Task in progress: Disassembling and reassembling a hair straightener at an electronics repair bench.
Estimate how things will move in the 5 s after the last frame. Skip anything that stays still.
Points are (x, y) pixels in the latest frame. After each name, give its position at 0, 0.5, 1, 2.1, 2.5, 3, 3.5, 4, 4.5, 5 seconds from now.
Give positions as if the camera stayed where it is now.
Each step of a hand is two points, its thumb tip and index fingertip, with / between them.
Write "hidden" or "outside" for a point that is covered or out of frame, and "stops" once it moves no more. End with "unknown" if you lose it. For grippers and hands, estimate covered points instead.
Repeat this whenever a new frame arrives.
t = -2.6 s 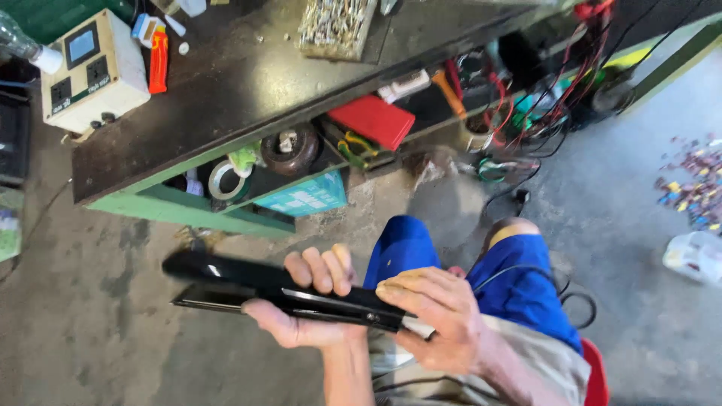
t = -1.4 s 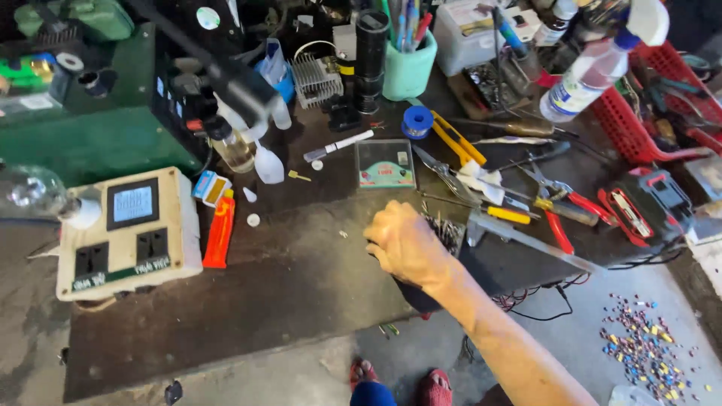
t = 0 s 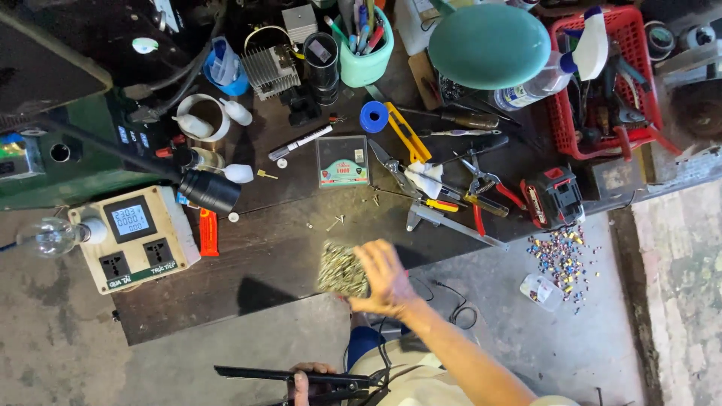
black hair straightener: (296, 381) (281, 388) (277, 386) (239, 371) (243, 357) (259, 331) (265, 328) stops
clear plastic box of screws: (343, 270) (302, 267) stops
left hand: (298, 374)/(311, 372) (281, 375)/(295, 372) (278, 372)/(292, 368) (240, 367)/(257, 348) (230, 356)/(248, 326) (251, 328)/(269, 308) (255, 322)/(275, 307) stops
right hand: (346, 298)/(359, 248) (352, 218)/(361, 203) (318, 251)/(333, 209) (345, 232)/(337, 232) (344, 225)/(340, 224) (299, 271)/(295, 269) (310, 227)/(314, 227) (305, 260)/(302, 255) (338, 225)/(336, 227) (354, 224)/(349, 225)

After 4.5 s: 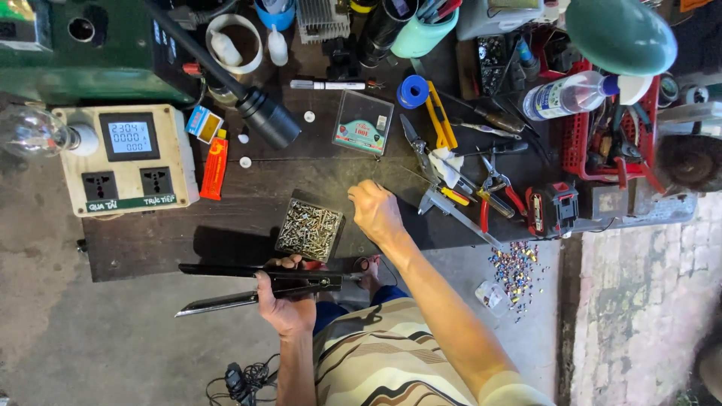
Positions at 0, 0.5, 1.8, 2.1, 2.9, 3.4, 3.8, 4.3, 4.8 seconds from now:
black hair straightener: (266, 284) (265, 284) (268, 284) (268, 281) (269, 282) (265, 283) (263, 282) (255, 293) (260, 282)
clear plastic lid with teal label: (363, 123) (363, 123) (363, 123) (363, 123) (363, 123) (351, 121) (354, 138) (300, 230) (306, 229)
left hand: (259, 276)/(280, 267) (260, 276)/(279, 267) (264, 273)/(284, 267) (267, 271)/(288, 268) (266, 268)/(282, 266) (268, 268)/(282, 266) (269, 269)/(286, 266) (266, 281)/(272, 259) (282, 269)/(272, 258)
right hand: (353, 194)/(350, 196) (367, 197)/(361, 196) (344, 219)/(334, 210) (372, 157)/(385, 149) (351, 191)/(353, 190) (347, 160)/(355, 113) (347, 181)/(357, 124) (285, 272)/(306, 203) (296, 263)/(310, 202)

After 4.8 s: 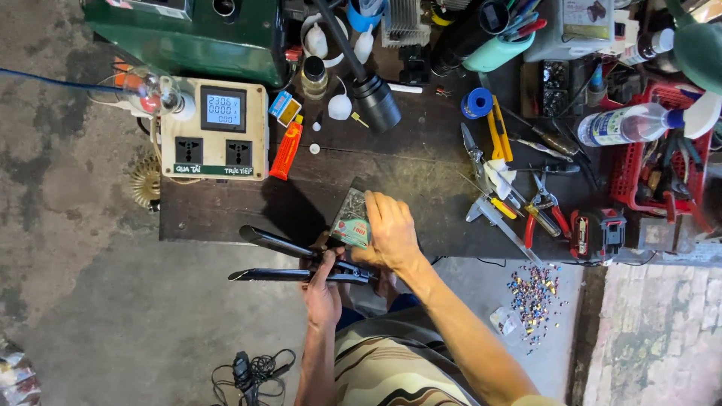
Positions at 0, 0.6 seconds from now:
black hair straightener: (309, 264) (298, 278)
clear plastic box of screws: (357, 218) (356, 236)
clear plastic lid with teal label: (357, 220) (356, 239)
left hand: (331, 254)/(322, 243) (326, 270)/(323, 260)
right hand: (347, 250)/(367, 194) (342, 269)/(370, 213)

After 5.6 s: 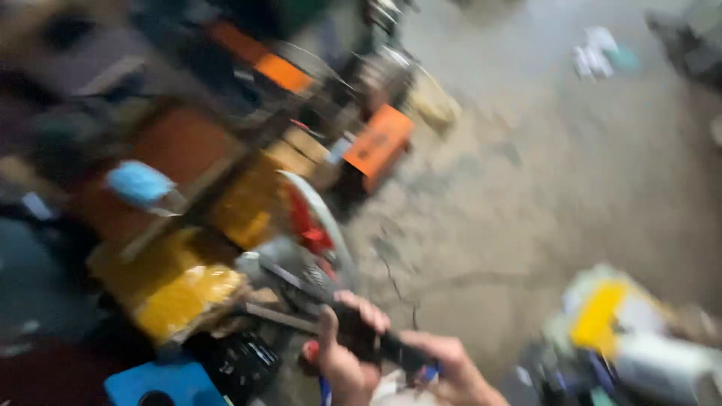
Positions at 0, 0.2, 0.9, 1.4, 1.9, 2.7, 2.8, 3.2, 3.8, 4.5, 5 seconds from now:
black hair straightener: (333, 321) (445, 291) (569, 74) outside outside outside outside outside outside outside outside
left hand: (330, 320)/(355, 321) (449, 279)/(476, 278) (594, 67)/(596, 68) outside outside outside outside outside outside outside outside
right hand: (419, 389)/(409, 345) (527, 358)/(530, 324) (592, 115)/(597, 92) outside outside outside outside outside outside outside outside

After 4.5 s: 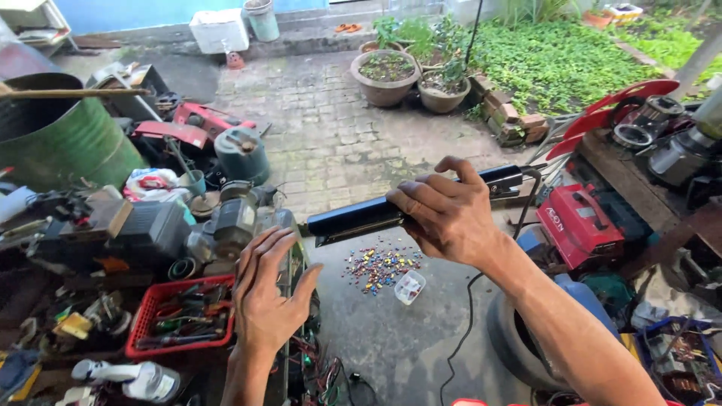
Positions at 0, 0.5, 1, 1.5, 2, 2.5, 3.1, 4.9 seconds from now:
black hair straightener: (406, 208) (409, 179) (388, 183) (375, 200) (327, 272) (405, 180) (487, 166) (574, 144)
left hand: (318, 264)/(295, 241) (298, 274)/(278, 253) (293, 300)/(277, 287) (308, 330)/(289, 309) (297, 267)/(302, 254) (343, 229)/(314, 174) (406, 184)/(401, 155) unknown
right hand: (407, 216)/(390, 195) (404, 184)/(393, 165) (383, 187)/(370, 170) (361, 223)/(360, 198) (357, 295)/(332, 251) (395, 202)/(391, 170) (473, 177)/(476, 151) (562, 146)/(574, 129)

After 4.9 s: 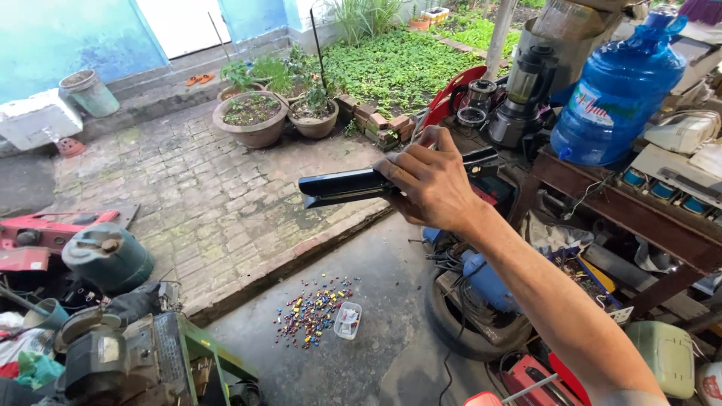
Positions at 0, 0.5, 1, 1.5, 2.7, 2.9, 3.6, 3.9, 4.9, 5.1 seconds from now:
black hair straightener: (389, 180) (304, 242) outside outside outside outside outside outside outside outside
right hand: (381, 183)/(382, 167) (300, 269)/(302, 258) outside outside outside outside outside outside outside outside

